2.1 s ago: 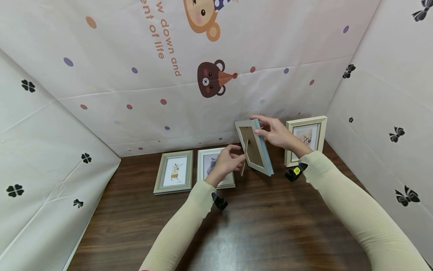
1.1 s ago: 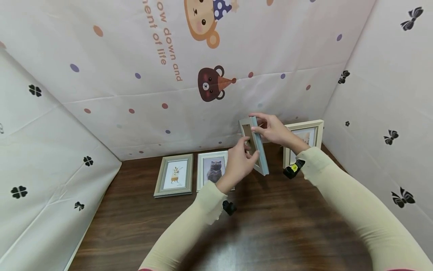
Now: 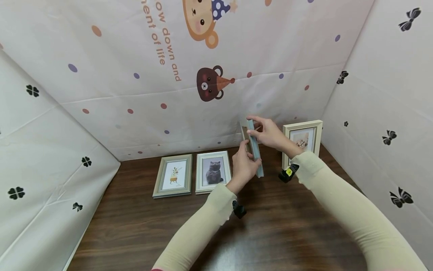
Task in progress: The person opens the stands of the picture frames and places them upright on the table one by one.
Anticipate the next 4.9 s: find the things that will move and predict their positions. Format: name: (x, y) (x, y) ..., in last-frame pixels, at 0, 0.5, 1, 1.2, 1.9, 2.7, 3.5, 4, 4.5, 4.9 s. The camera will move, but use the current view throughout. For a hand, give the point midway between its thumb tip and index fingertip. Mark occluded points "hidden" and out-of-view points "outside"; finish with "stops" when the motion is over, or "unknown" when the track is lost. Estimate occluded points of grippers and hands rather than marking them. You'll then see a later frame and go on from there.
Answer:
left hand: (256, 149) (255, 149) (247, 150) (245, 151) (239, 152) (239, 148) (241, 152) (241, 152) (242, 152) (238, 152)
right hand: (248, 124) (248, 122) (263, 127) (263, 130) (267, 132) (272, 134) (274, 137) (274, 137) (275, 137) (275, 131)

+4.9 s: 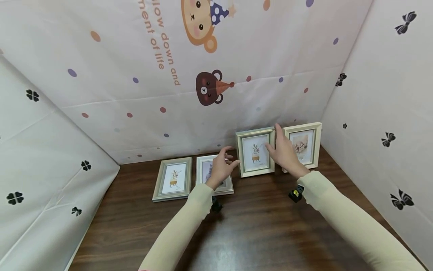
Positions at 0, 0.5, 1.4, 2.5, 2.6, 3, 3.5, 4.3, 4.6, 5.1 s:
white picture frame with cat photo: (214, 175) (214, 175) (214, 175) (214, 175) (214, 175) (212, 175) (212, 174) (212, 174) (213, 173) (208, 165)
left hand: (237, 154) (216, 154) (192, 159) (201, 175) (201, 178) (201, 180) (201, 180) (201, 181) (201, 180) (196, 170)
right hand: (274, 133) (256, 128) (222, 139) (222, 163) (222, 165) (222, 170) (222, 172) (224, 175) (224, 171) (223, 158)

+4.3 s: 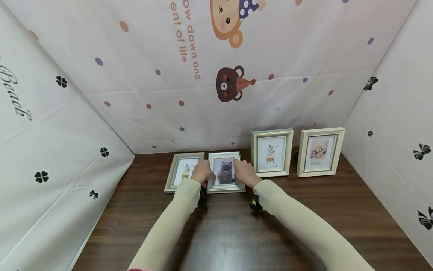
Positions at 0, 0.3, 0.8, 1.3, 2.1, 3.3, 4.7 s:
white picture frame with cat photo: (226, 172) (226, 171) (223, 162) (221, 154) stops
left hand: (214, 177) (214, 177) (210, 166) (209, 162) (208, 159) (213, 164) (211, 161)
right hand: (237, 173) (237, 169) (237, 156) (240, 149) (239, 146) (235, 147) (207, 133)

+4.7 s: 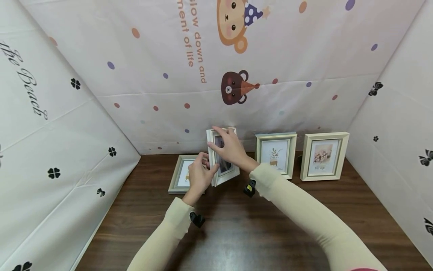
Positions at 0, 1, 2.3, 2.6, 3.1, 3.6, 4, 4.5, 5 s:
white picture frame with cat photo: (223, 157) (223, 157) (231, 156) (231, 158) (230, 159) (231, 160) (232, 159) stops
left hand: (215, 162) (218, 162) (225, 164) (228, 163) (230, 162) (231, 163) (227, 164) (222, 164) (222, 164)
right hand: (211, 135) (213, 136) (229, 134) (230, 136) stops

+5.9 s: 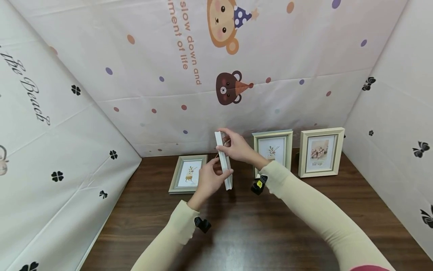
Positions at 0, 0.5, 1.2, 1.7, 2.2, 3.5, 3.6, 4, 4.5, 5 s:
left hand: (227, 164) (227, 169) (225, 169) (220, 168) (214, 167) (206, 160) (207, 160) (209, 160) (211, 163) (213, 164)
right hand: (217, 139) (217, 139) (216, 139) (225, 134) (230, 143) (239, 147) (239, 148) (240, 150) (241, 154) (243, 155)

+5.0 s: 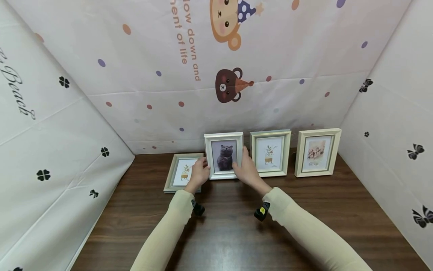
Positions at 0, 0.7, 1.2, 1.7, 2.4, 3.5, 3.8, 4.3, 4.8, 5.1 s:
left hand: (210, 162) (210, 162) (210, 162) (210, 162) (202, 161) (173, 161) (171, 160) (169, 161) stops
right hand: (241, 154) (242, 154) (242, 154) (243, 152) (237, 149) (194, 151) (191, 152) (186, 157) (186, 160) (186, 161)

